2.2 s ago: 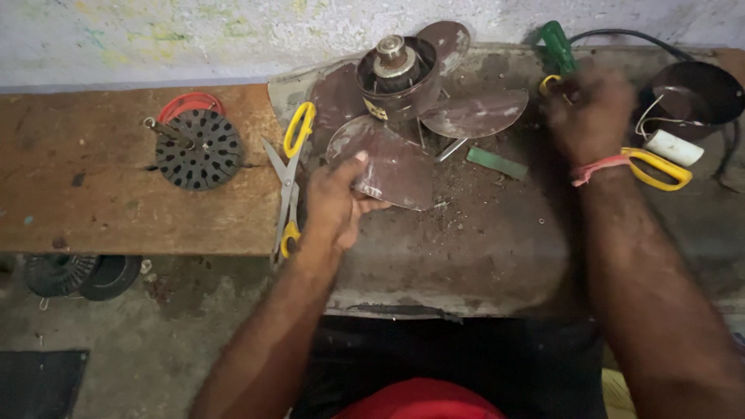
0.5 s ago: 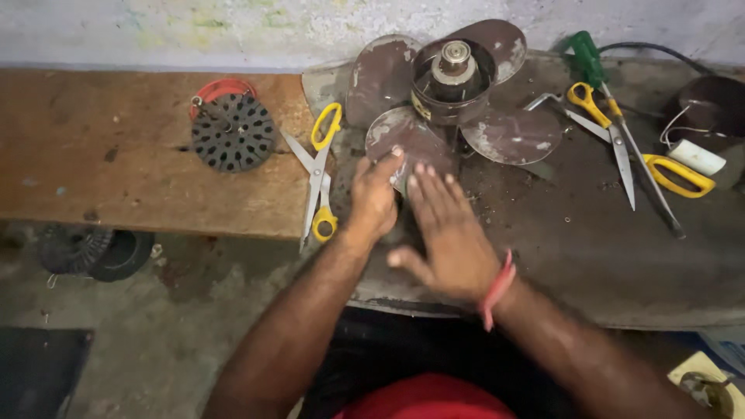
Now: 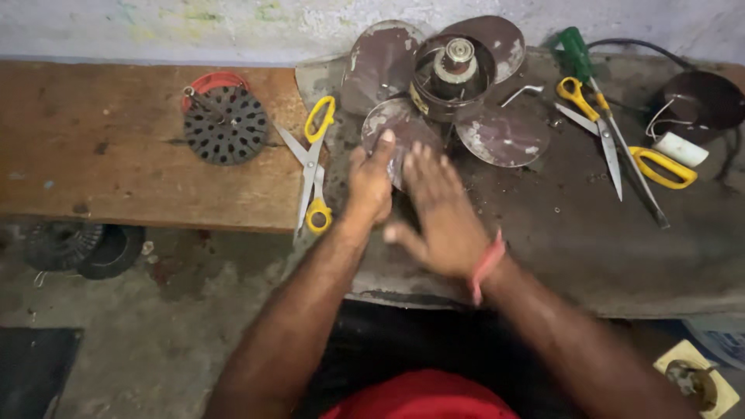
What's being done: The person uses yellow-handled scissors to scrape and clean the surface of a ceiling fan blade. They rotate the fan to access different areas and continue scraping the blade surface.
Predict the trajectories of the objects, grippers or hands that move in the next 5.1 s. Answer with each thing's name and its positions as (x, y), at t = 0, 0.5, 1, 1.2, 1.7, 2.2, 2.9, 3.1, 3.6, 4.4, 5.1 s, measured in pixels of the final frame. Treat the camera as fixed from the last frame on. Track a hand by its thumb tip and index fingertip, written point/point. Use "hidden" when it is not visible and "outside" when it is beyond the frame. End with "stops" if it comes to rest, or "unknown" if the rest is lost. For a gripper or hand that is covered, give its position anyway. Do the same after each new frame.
small green sandpaper piece: hidden (407, 188) (396, 172) (392, 166) (381, 150) (373, 140) (386, 177) (375, 139) hidden hidden hidden
left hand: (392, 133)/(406, 129) (365, 122)/(379, 113) (366, 120)/(383, 120) (358, 122)/(374, 116) (338, 124)/(389, 116) (330, 121)/(392, 110) (332, 122)/(390, 116) (330, 122)/(397, 112) (328, 123)/(390, 115) (327, 126)/(392, 118) (331, 120)/(390, 117)
right hand: (386, 231)/(414, 156) (395, 262)/(418, 192) (380, 212)/(403, 143) (379, 242)/(401, 170) (378, 201)/(392, 141) (374, 180)/(383, 130) (385, 229)/(393, 169) (377, 174)/(382, 133) (381, 165)/(378, 122) (388, 193)/(375, 148) (386, 200)/(379, 156)

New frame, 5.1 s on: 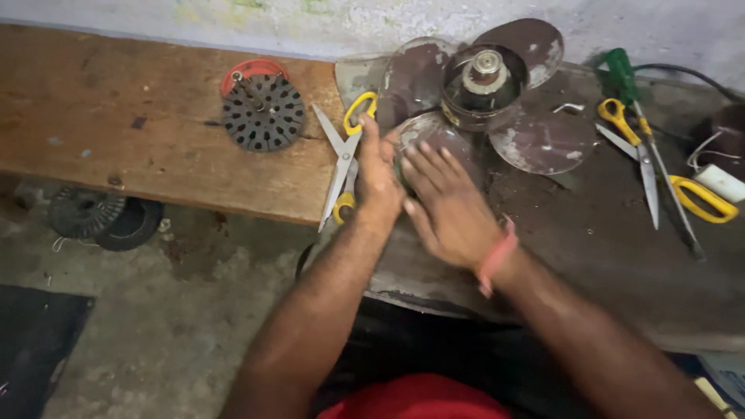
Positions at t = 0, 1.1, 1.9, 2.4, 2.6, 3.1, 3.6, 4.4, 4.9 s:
left hand: (359, 119)/(417, 120) (398, 132)/(414, 130) (400, 133)/(414, 132) (401, 133)/(413, 131) (402, 131)/(413, 130) (400, 132)/(408, 133) (399, 134)/(403, 128) (367, 123)/(413, 129) (362, 124)/(414, 131)
right hand: (410, 205)/(406, 160) (433, 227)/(448, 176) (417, 179)/(425, 129) (423, 190)/(426, 139) (421, 241)/(432, 186) (428, 235)/(432, 185) (420, 231)/(422, 179) (415, 205)/(407, 158) (412, 206)/(402, 155)

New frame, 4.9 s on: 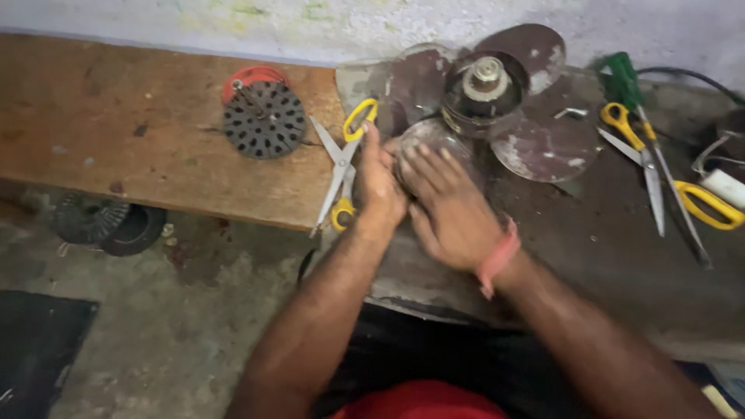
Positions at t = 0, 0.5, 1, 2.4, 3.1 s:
left hand: (363, 127)/(416, 133) (361, 126)/(411, 131) (361, 127)/(413, 133) (387, 134)/(397, 126) (396, 132)/(405, 132)
right hand: (413, 210)/(403, 159) (413, 216)/(403, 166) (412, 217)/(400, 165) (412, 181)/(407, 130) (427, 244)/(430, 192)

